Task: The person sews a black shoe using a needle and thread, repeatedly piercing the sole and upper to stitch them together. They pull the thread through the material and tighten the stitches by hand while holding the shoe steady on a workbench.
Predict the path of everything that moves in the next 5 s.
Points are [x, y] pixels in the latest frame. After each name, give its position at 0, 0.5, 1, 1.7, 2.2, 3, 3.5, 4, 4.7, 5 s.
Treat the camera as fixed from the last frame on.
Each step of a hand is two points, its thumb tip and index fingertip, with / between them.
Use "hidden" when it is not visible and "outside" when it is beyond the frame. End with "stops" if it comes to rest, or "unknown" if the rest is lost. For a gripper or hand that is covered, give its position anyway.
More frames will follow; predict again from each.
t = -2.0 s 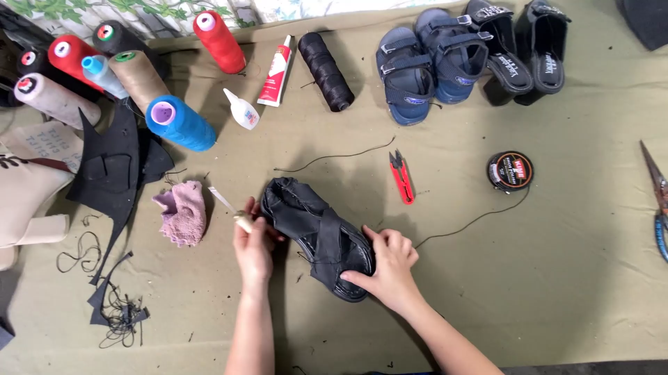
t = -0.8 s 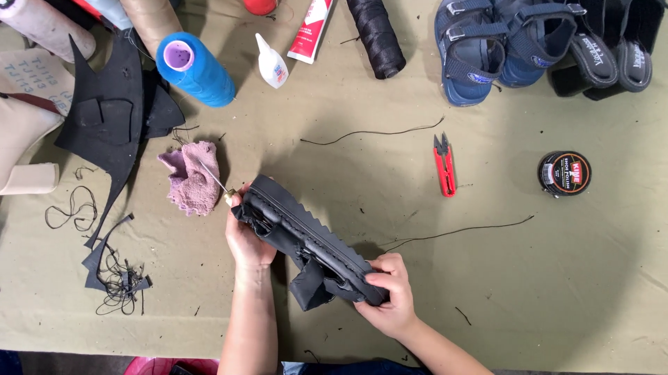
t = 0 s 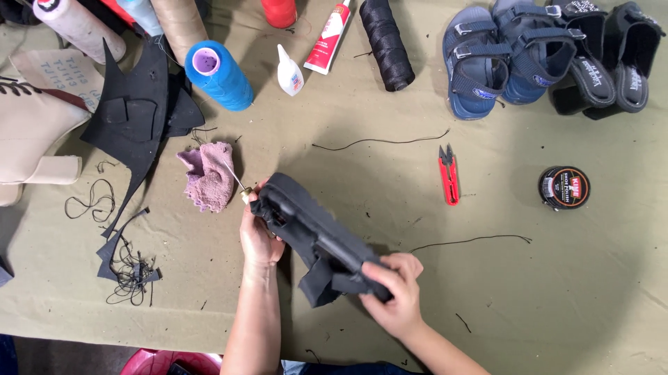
black cross-strap sandal: [318, 240] [349, 230] [357, 222] [368, 223] [372, 227] [385, 224] [388, 223] [391, 222] [393, 223] [396, 224]
wooden-handled stitching awl: [246, 193] [265, 200] [282, 189] [408, 276] [370, 264] [367, 253] [384, 272] [395, 263] [410, 260] [408, 262]
left hand: [251, 196]/[268, 183] [283, 208]/[278, 222] [301, 204]/[292, 180] [394, 293]/[432, 268] [383, 290]/[388, 247] [375, 267]/[375, 237] [380, 287]/[381, 263] [389, 275]/[393, 253] [403, 272]/[409, 251] [401, 273]/[405, 251]
right hand: [362, 285]/[367, 269] [402, 239]/[389, 223] [408, 236]/[408, 222] [409, 264]/[406, 258] [405, 256]/[413, 219] [419, 229]/[430, 234] [421, 229]/[431, 233] [423, 228]/[431, 231] [423, 230]/[429, 231] [447, 225]/[446, 220]

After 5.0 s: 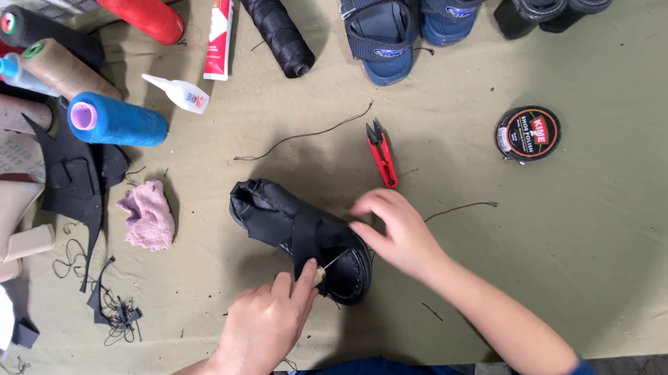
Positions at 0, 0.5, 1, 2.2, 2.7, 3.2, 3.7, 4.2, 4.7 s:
black cross-strap sandal: [300, 235] [295, 230] [297, 228] [295, 228] [296, 226] [298, 226] [306, 219] [293, 233] [293, 232]
wooden-handled stitching awl: [318, 274] [313, 270] [310, 276] [316, 276] [320, 273] [328, 265] [329, 265] [318, 280] [311, 284]
black stitching thread: [449, 211] [449, 211] [449, 211] [449, 211] [449, 211] [449, 211] [449, 211] [449, 211] [395, 244]
left hand: [313, 287]/[310, 264] [309, 284]/[305, 259] [308, 293]/[300, 265] [315, 293]/[307, 263] [319, 287]/[311, 261] [328, 280]/[318, 255] [326, 279]/[322, 260] [319, 288]/[314, 274] [311, 294]/[312, 275]
right hand: [353, 225]/[356, 218] [353, 285]/[363, 251] [359, 277]/[366, 247] [360, 277]/[366, 248] [360, 278]/[366, 248] [360, 278]/[367, 249] [398, 270]/[414, 243] [357, 270]/[344, 235] [393, 265]/[389, 272]

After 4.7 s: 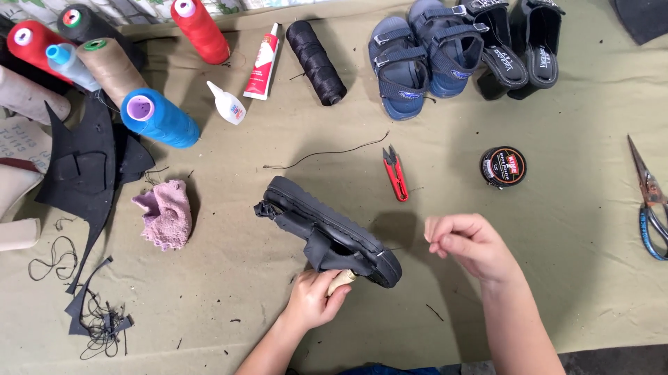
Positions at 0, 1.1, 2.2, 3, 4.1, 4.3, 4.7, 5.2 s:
black stitching thread: [415, 245] [400, 219] [393, 217] [397, 222] [407, 225] stops
left hand: [345, 286]/[343, 271] [343, 286]/[342, 271] [343, 287]/[343, 272] [343, 287]/[342, 270] [344, 286]/[344, 273] [343, 290]/[343, 273] [339, 282]/[339, 291] [346, 290]/[334, 267]
right hand: [442, 240]/[435, 248] [396, 205]/[392, 198] [388, 251]/[384, 252] [387, 261]/[380, 265] [366, 281]/[384, 252] [373, 266]/[389, 246] [373, 257]/[388, 239] [369, 253]/[382, 232]

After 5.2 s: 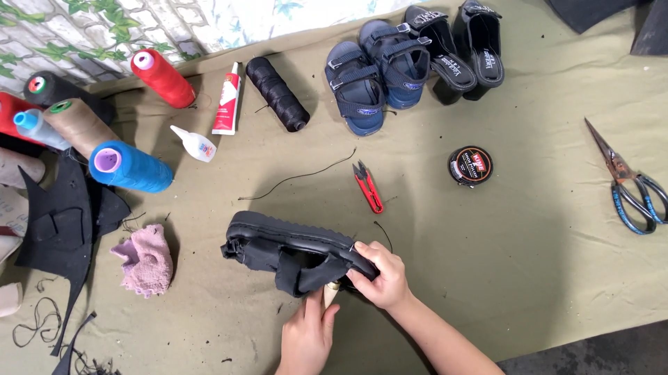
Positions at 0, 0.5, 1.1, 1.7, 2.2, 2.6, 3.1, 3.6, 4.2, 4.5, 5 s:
black cross-strap sandal: [297, 251] [295, 259] [295, 263] [295, 263] [293, 267] [292, 266] [292, 267] [292, 266] [298, 254] [303, 245] [307, 246]
wooden-handled stitching awl: [331, 291] [328, 295] [326, 300] [324, 300] [324, 305] [322, 303] [319, 305] [319, 306] [321, 312] [327, 316] [274, 311]
left hand: [334, 309]/[320, 288] [318, 305]/[342, 296] [324, 316]/[328, 305] [331, 318]/[311, 296] [308, 316]/[337, 309] [326, 322]/[313, 299] [322, 322]/[310, 301] [318, 324]/[317, 310] [319, 332]/[323, 315] [325, 334]/[331, 317] [277, 331]/[265, 312]
right hand: [351, 269]/[358, 245] [347, 268]/[354, 244] [345, 272]/[354, 249] [346, 271]/[352, 249] [343, 274]/[349, 250] [343, 273]/[349, 249] [343, 274]/[347, 249] [343, 274]/[345, 250] [345, 262]/[352, 239] [349, 258]/[368, 221] [369, 247]/[368, 225]

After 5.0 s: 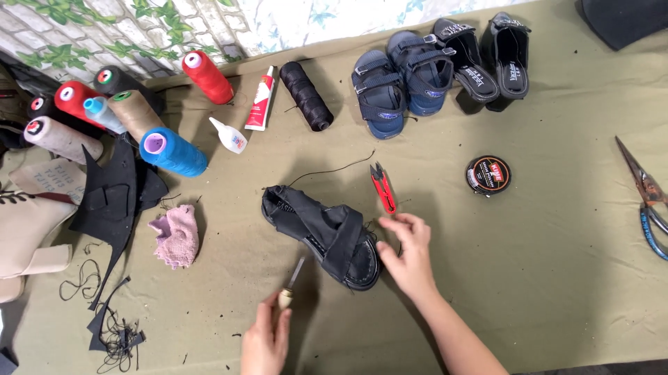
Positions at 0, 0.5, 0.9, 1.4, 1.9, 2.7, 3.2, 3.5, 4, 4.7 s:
wooden-handled stitching awl: [286, 295] [336, 251] [297, 255] [302, 252] [304, 253] [306, 252] [306, 253] [331, 259] [348, 231] [343, 228]
left hand: [287, 313]/[277, 294] [348, 256]/[332, 251] [319, 259]/[311, 259] [314, 252]/[317, 246] [315, 251]/[319, 244] [316, 250]/[318, 243] [317, 252]/[318, 244] [338, 246]/[337, 242] [349, 240]/[342, 239] [349, 238]/[342, 235]
right hand: [380, 244]/[381, 222] [361, 251]/[357, 230] [354, 240]/[355, 230] [369, 225]/[362, 236] [351, 240]/[348, 229] [348, 235]/[350, 235] [359, 235]/[360, 235] stops

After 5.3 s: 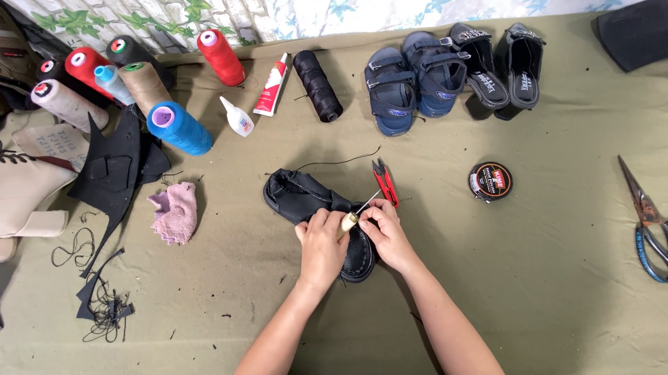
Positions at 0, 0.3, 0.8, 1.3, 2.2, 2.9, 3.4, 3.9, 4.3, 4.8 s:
black cross-strap sandal: [322, 221] [322, 220] [322, 222] [323, 224] [309, 232] [314, 226] [316, 225] [320, 224] [324, 223] [327, 222]
wooden-handled stitching awl: [351, 219] [355, 224] [310, 237] [350, 183] [267, 216] [319, 191] [319, 191] [326, 188] stops
black stitching thread: [358, 221] [358, 222] [358, 223] [384, 250] [405, 232] [385, 228] [394, 225] [407, 224] [414, 225] [423, 216]
left hand: [344, 231]/[345, 224] [353, 233]/[349, 230] [318, 251]/[316, 259] [350, 189]/[351, 181] [283, 208]/[283, 213] [321, 198]/[318, 201] [322, 197]/[318, 198] [325, 195]/[324, 195] [329, 194]/[326, 193] [334, 194]/[327, 200]
right hand: [361, 223]/[362, 225] [361, 223]/[362, 223] [362, 221]/[361, 224] [383, 216]/[383, 215] [359, 238]/[358, 232] [425, 210]/[430, 229] [452, 201]/[457, 219] [467, 201]/[471, 218] [477, 202]/[480, 221] [490, 200]/[484, 210]

